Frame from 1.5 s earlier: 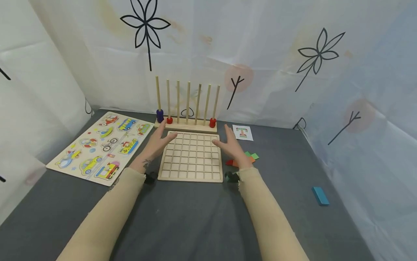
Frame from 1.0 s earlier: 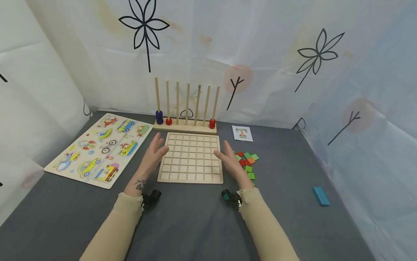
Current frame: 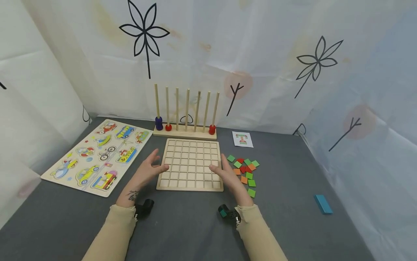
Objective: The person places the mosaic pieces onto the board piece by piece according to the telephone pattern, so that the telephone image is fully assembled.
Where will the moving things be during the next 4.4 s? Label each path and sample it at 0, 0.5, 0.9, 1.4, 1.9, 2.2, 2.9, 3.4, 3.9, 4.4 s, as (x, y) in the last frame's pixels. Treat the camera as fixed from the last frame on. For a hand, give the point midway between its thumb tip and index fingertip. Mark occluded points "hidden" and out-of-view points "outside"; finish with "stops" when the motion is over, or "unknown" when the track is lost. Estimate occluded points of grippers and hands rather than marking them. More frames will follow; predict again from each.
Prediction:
green square mosaic tile: (255, 164) (255, 164) (255, 164) (255, 164) (255, 164) (255, 164) (255, 163) (258, 163) (240, 149) (212, 152)
left hand: (161, 157) (162, 167) (163, 175) (161, 179) stops
right hand: (215, 160) (215, 160) (215, 162) (215, 165) (219, 163) (241, 154) (257, 161) (259, 166) (239, 153) (210, 153)

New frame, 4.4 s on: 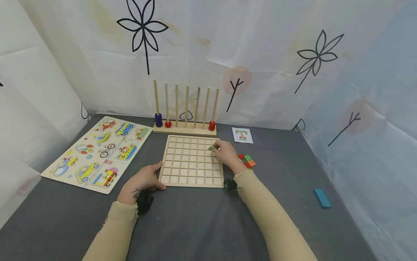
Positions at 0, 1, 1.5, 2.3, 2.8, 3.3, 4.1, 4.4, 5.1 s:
red quarter-circle mosaic tile: (240, 157) (240, 157) (240, 157) (240, 156) (239, 156) (223, 139) (210, 142) (208, 145) (207, 146)
right hand: (211, 150) (207, 152) (208, 152) (239, 154) (239, 157) (221, 139) (209, 140) (208, 142) (207, 145)

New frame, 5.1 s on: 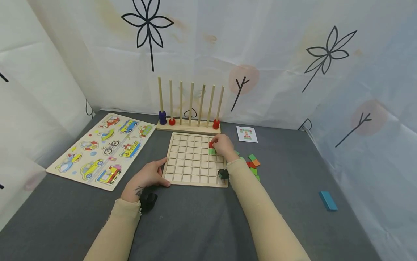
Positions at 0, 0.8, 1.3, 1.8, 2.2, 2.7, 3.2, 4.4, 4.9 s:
lime green square mosaic tile: (255, 189) (255, 189) (255, 189) (256, 188) (253, 184) (228, 154) (211, 142) (205, 144) (205, 145)
right hand: (211, 143) (230, 138) (259, 170) (258, 191) (253, 187) (228, 157) (211, 143) (205, 144) (223, 138)

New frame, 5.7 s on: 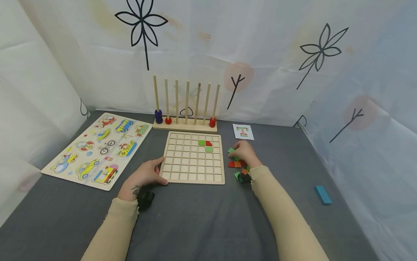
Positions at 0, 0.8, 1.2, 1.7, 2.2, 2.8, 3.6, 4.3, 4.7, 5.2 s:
green square mosaic tile: (231, 151) (217, 137) (199, 137) (196, 142) stops
lime green square mosaic tile: (253, 175) (253, 175) (253, 175) (253, 175) (253, 175) (253, 175) (253, 175) (252, 175) (251, 166) (222, 141)
right hand: (231, 153) (215, 138) (198, 137) (194, 141) (193, 141) (208, 137) (256, 174) (254, 178) (251, 168) (221, 143)

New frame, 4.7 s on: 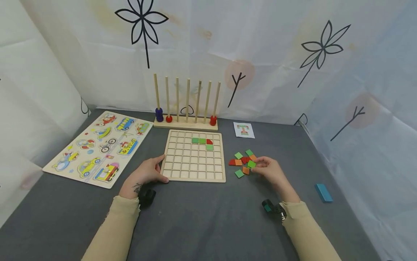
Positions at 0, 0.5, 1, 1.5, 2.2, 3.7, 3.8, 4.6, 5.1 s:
lime green square mosaic tile: (251, 165) (223, 139) (195, 133) (188, 139) stops
red quarter-circle mosaic tile: (232, 162) (232, 162) (232, 162) (232, 162) (232, 162) (232, 163) (232, 162) (228, 155) (199, 130)
right hand: (251, 166) (222, 141) (195, 134) (187, 138) (186, 134) (229, 161) (229, 162) (226, 158) (197, 132)

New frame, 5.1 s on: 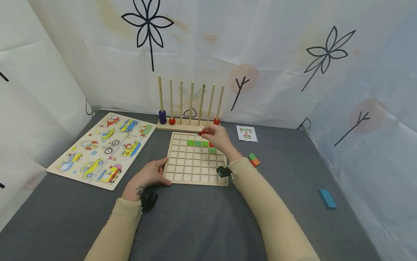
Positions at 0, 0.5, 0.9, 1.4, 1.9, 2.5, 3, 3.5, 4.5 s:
red quarter-circle mosaic tile: (202, 133) (184, 137) (183, 141) stops
green square mosaic tile: (242, 177) (242, 177) (242, 177) (242, 177) (242, 177) (242, 177) (242, 177) (242, 177) (219, 150)
right hand: (200, 135) (182, 137) (182, 139) (181, 140) (182, 141) (198, 138) (230, 164) (240, 179) (217, 152)

